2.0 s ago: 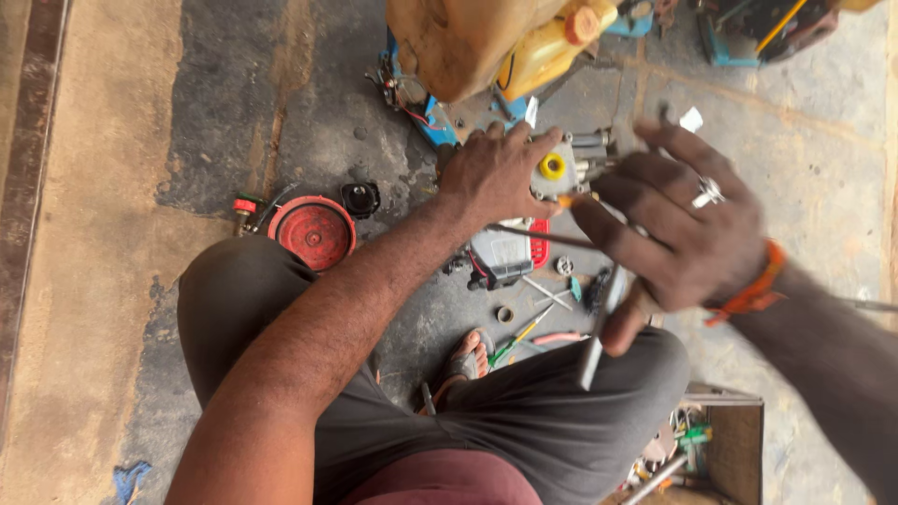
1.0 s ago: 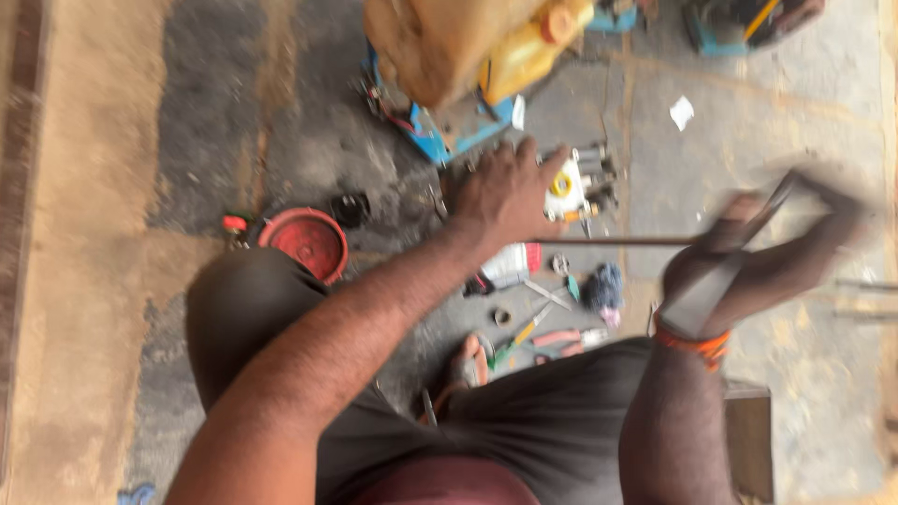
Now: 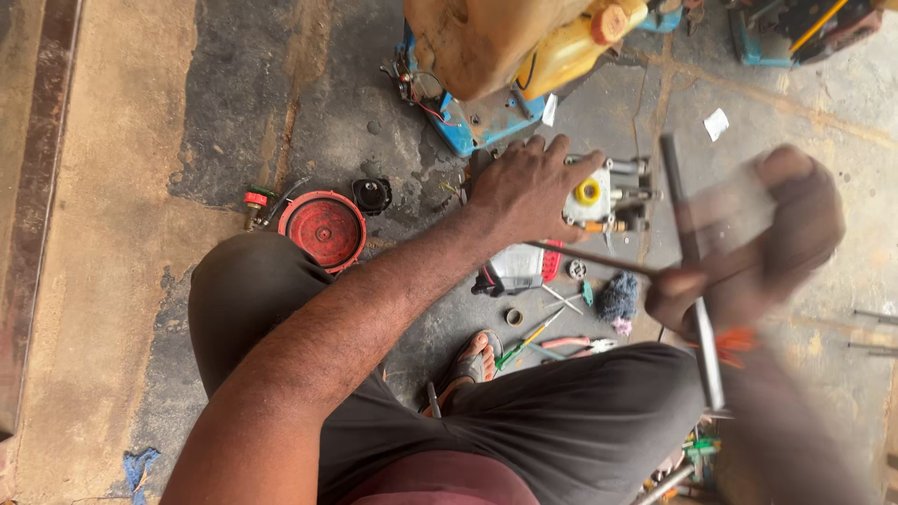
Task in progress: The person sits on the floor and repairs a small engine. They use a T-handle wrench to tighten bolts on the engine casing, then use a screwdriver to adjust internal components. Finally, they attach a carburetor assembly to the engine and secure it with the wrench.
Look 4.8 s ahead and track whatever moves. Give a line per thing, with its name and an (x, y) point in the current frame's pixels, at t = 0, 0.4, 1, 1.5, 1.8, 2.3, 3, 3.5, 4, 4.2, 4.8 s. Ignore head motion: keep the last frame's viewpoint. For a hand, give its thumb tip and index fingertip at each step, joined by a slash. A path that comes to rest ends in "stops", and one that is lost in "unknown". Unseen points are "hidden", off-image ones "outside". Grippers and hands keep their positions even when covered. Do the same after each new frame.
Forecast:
steel T-handle wrench: (652, 272) (628, 270) (659, 264) (744, 257) (730, 253) (728, 262) (721, 240) (676, 281) (533, 309) (530, 295) (555, 304)
small engine and pump assembly with yellow cap: (558, 219) (551, 221) (554, 224) (553, 217) (557, 217) (552, 216) (552, 215) (554, 225) (530, 207) (521, 201) (526, 201)
left hand: (575, 244)/(597, 153) (574, 255)/(597, 160) (579, 246)/(588, 147) (573, 242)/(587, 146) (575, 242)/(585, 146) (569, 243)/(585, 152) (572, 245)/(577, 150) (578, 252)/(555, 146) (560, 194)/(489, 101) (553, 199)/(470, 98) (551, 214)/(489, 143)
right hand: (638, 262)/(677, 216) (580, 283)/(630, 246) (729, 232)/(696, 204) outside/(837, 177) outside/(807, 177) (739, 218)/(761, 240) (843, 189)/(790, 209) (683, 231)/(664, 240) (493, 284)/(522, 279) (486, 280)/(526, 273) (531, 267)/(575, 261)

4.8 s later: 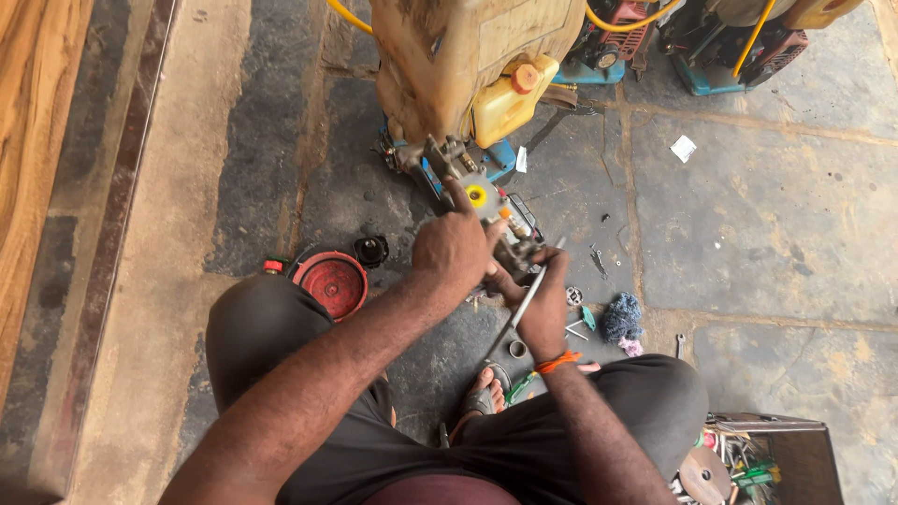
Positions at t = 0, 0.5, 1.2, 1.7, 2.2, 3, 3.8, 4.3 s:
steel T-handle wrench: (525, 302) (555, 283) (706, 265) (638, 208) (625, 204) (610, 214) (595, 205) (619, 212)
left hand: (503, 224)/(443, 178) (510, 231)/(492, 181) (498, 259)/(492, 187) (500, 242)/(492, 171) (498, 238)/(488, 165) (502, 240)/(480, 172) stops
right hand: (496, 271)/(537, 263) (529, 266)/(560, 250) (832, 239)/(739, 246) (736, 180)/(676, 181) (694, 174)/(641, 197) (578, 216)/(575, 193) (569, 209)/(586, 212) (597, 214)/(596, 193)

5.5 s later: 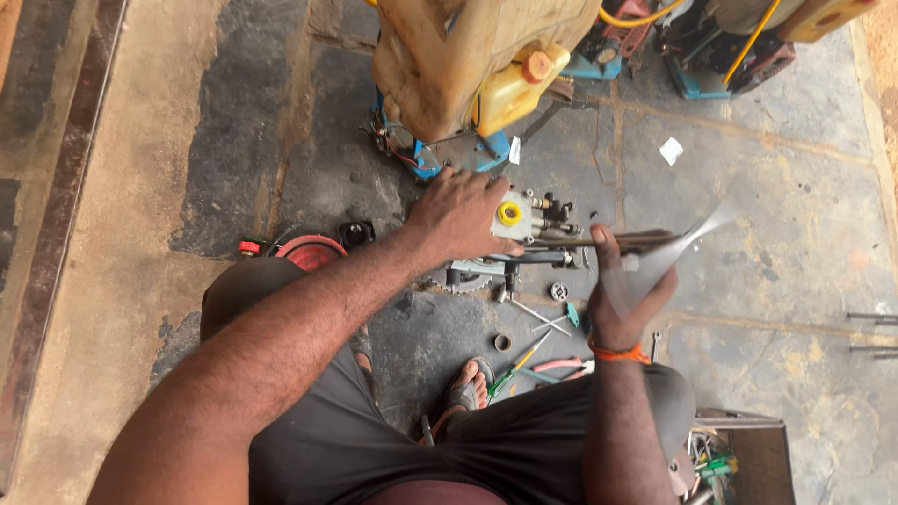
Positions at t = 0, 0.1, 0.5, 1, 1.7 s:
right hand: (597, 229)/(620, 224) (588, 231)/(619, 214) (590, 242)/(595, 216) (603, 236)/(612, 208) (591, 226)/(622, 207)

